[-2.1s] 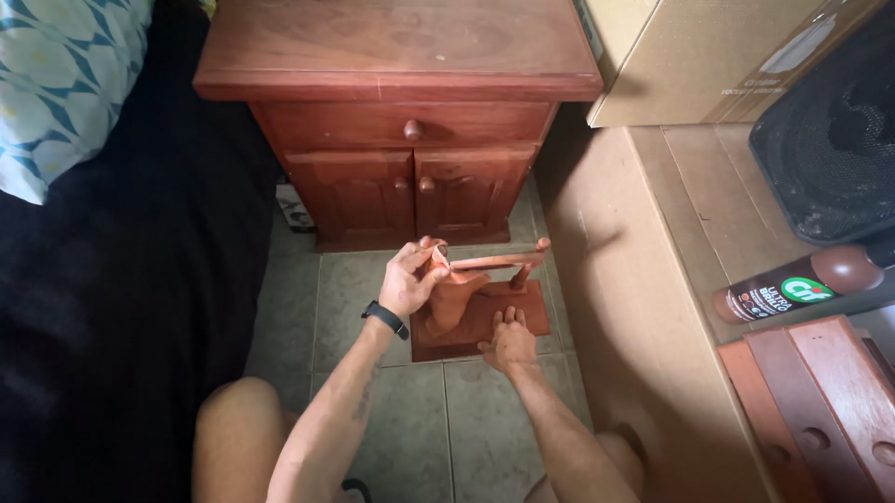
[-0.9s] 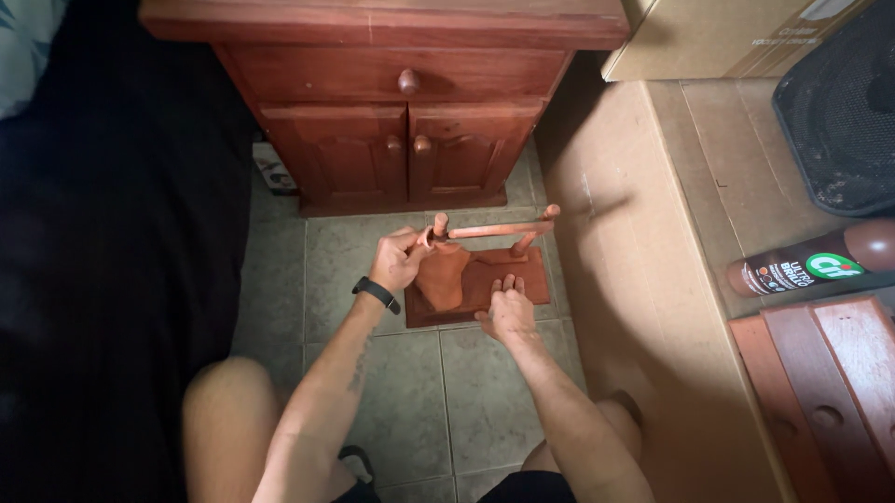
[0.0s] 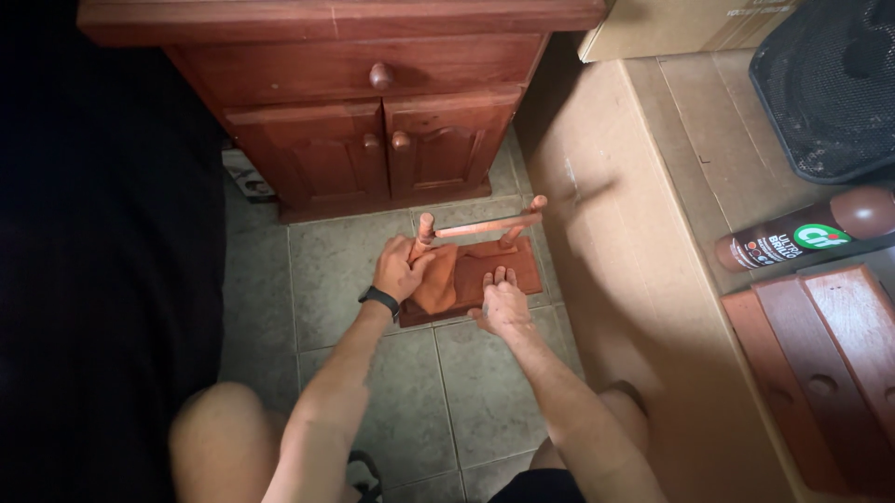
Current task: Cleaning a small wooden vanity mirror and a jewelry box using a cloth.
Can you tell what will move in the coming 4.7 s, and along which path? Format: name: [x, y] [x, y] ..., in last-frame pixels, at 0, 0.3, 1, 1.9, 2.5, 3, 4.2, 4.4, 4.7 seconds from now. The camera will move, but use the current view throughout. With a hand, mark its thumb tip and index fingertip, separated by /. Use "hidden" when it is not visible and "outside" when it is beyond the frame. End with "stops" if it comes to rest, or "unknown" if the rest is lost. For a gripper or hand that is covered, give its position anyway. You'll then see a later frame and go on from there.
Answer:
orange cloth: [434, 277] [432, 273] [427, 256] [435, 266] [445, 270] [430, 273] [426, 249] stops
left hand: [437, 247]/[428, 244] [433, 254]/[427, 253] [421, 240]/[389, 209] [426, 244]/[418, 240] [434, 240]/[419, 230] [417, 241]/[412, 245] [430, 228]/[437, 212] [439, 232]/[435, 214] [438, 237]/[438, 208]

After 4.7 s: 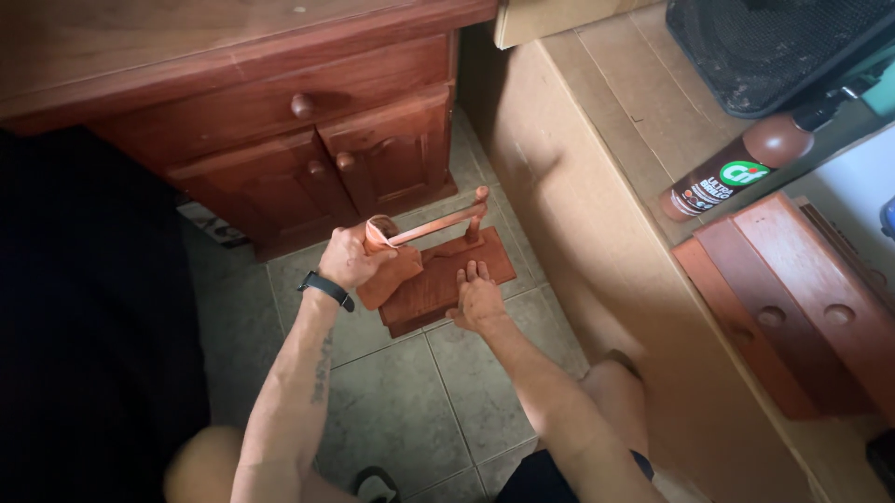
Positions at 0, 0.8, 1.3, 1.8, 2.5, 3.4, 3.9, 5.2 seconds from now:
orange cloth: [387, 265] [388, 264] [394, 266] [397, 271] [407, 278] [422, 343] [425, 347] [404, 250]
left hand: [393, 253]/[387, 224] [385, 243]/[380, 240] [398, 256]/[393, 248] [385, 259]/[383, 260] [394, 273]/[374, 265] [405, 269]/[359, 243] [385, 233]/[380, 228] [383, 230]/[401, 237]
right hand: [449, 316]/[463, 268] [450, 320]/[464, 270] [449, 321]/[463, 270] [451, 321]/[463, 270] [458, 320]/[466, 271] [447, 310]/[426, 307] [426, 323]/[433, 311] [389, 246]/[404, 238]

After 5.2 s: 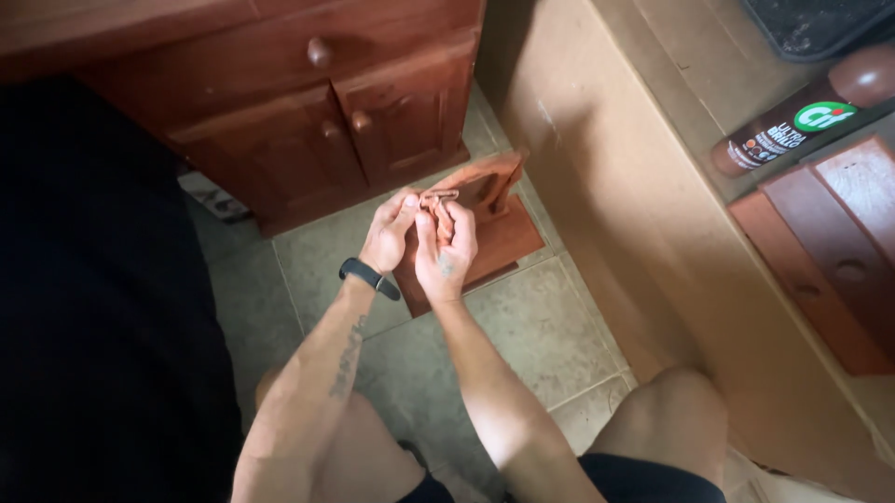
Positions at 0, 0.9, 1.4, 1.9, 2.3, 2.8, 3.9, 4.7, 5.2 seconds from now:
orange cloth: [438, 218] [459, 254] [440, 263] [468, 223] [479, 281] [486, 294] [472, 344] [486, 334] [505, 309]
left hand: [413, 199]/[431, 206] [414, 199]/[427, 223] [410, 195]/[427, 219] [402, 197]/[412, 224] [397, 189]/[408, 215] [412, 207]/[388, 192] [450, 370]/[468, 330] [465, 369]/[473, 327] [496, 358]/[484, 281]
right hand: [423, 214]/[437, 205] [482, 220]/[486, 219] [454, 232]/[463, 228] [498, 188]/[507, 178] [478, 248]/[477, 239] [493, 278]/[500, 272] [613, 285]/[656, 258] [706, 291]/[658, 244] [510, 361]/[494, 337]

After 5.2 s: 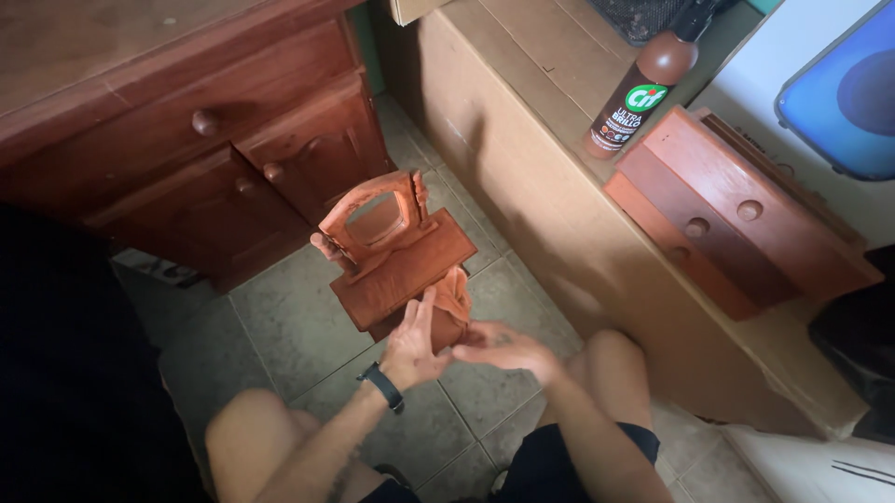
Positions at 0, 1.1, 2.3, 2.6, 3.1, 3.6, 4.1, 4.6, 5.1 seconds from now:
orange cloth: [447, 307] [416, 247] [329, 204] [343, 229] [349, 228] [363, 236] [402, 220] [383, 237] [352, 252]
small wooden vanity mirror with box base: [393, 254] [375, 256] [370, 231] [373, 227] [375, 225] [383, 227] stops
left hand: [448, 354]/[423, 285] [332, 249]/[338, 215] [323, 234]/[337, 195] [320, 233]/[339, 192] [319, 236]/[340, 189] [334, 227]/[348, 204] [334, 237]/[310, 248] [336, 231]/[320, 229] [338, 237]/[336, 241]
right hand: [456, 355]/[444, 336] [416, 215]/[417, 207] [322, 218]/[318, 201] [339, 244]/[328, 228] [342, 243]/[335, 224] [358, 246]/[348, 231] [397, 217]/[409, 201] [377, 236]/[382, 225] [345, 245]/[353, 233]

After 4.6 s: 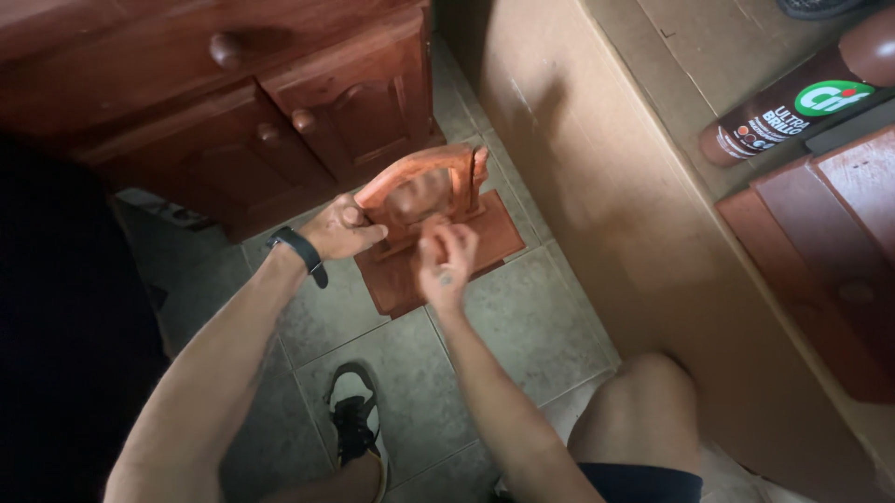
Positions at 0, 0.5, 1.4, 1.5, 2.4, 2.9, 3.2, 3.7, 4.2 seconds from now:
orange cloth: [434, 243] [398, 258] [451, 230] [449, 207] [416, 202] [411, 210] [412, 211] [400, 218] [397, 226]
small wooden vanity mirror with box base: [432, 226] [435, 230] [428, 232] [430, 237] [427, 246] stops
left hand: [381, 229]/[363, 223] [383, 235]/[378, 238] [382, 234]/[380, 228] [381, 237]/[372, 229] [391, 245]/[379, 228] [389, 246]/[370, 247] [382, 251]/[367, 256] [388, 250]/[374, 248] [392, 246]/[383, 243]
right hand: [426, 240]/[435, 229] [391, 249]/[402, 235] [456, 212]/[467, 191] [458, 188]/[475, 164] [414, 201]/[421, 174] [412, 215]/[409, 185] [412, 212]/[409, 183] [392, 227]/[378, 208] [384, 234]/[381, 213]

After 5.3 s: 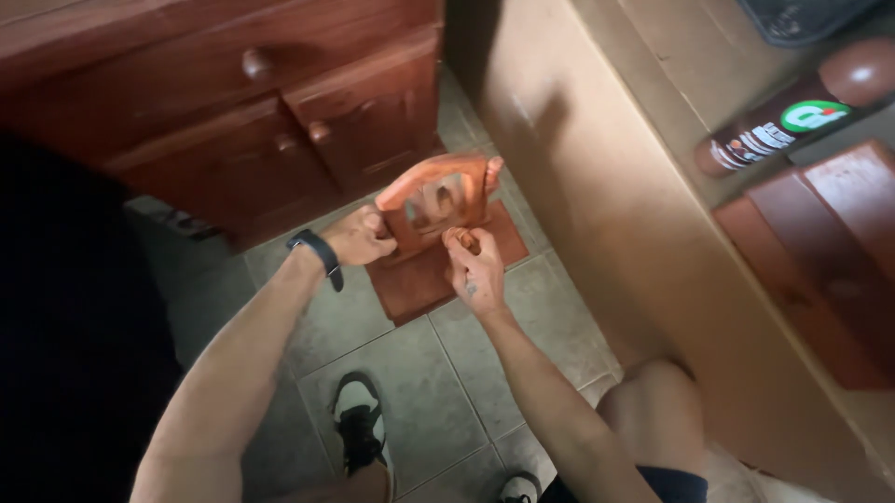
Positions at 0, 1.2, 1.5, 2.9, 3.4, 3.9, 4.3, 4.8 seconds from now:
orange cloth: [463, 243] [473, 221] [418, 200] [445, 222] [450, 210] [433, 247] [425, 222] [429, 237]
left hand: [392, 243]/[383, 232] [380, 242]/[360, 227] [380, 253]/[390, 248] [394, 245]/[382, 250] [388, 247]/[374, 243] [385, 254]/[372, 252] [388, 250]/[384, 243] [387, 244]/[380, 233]
right hand: [451, 248]/[446, 238] [469, 210]/[472, 190] [406, 207]/[404, 179] [448, 212]/[455, 191] [446, 200]/[453, 181] [428, 265]/[415, 240] [414, 232]/[409, 211] [418, 247]/[413, 227]

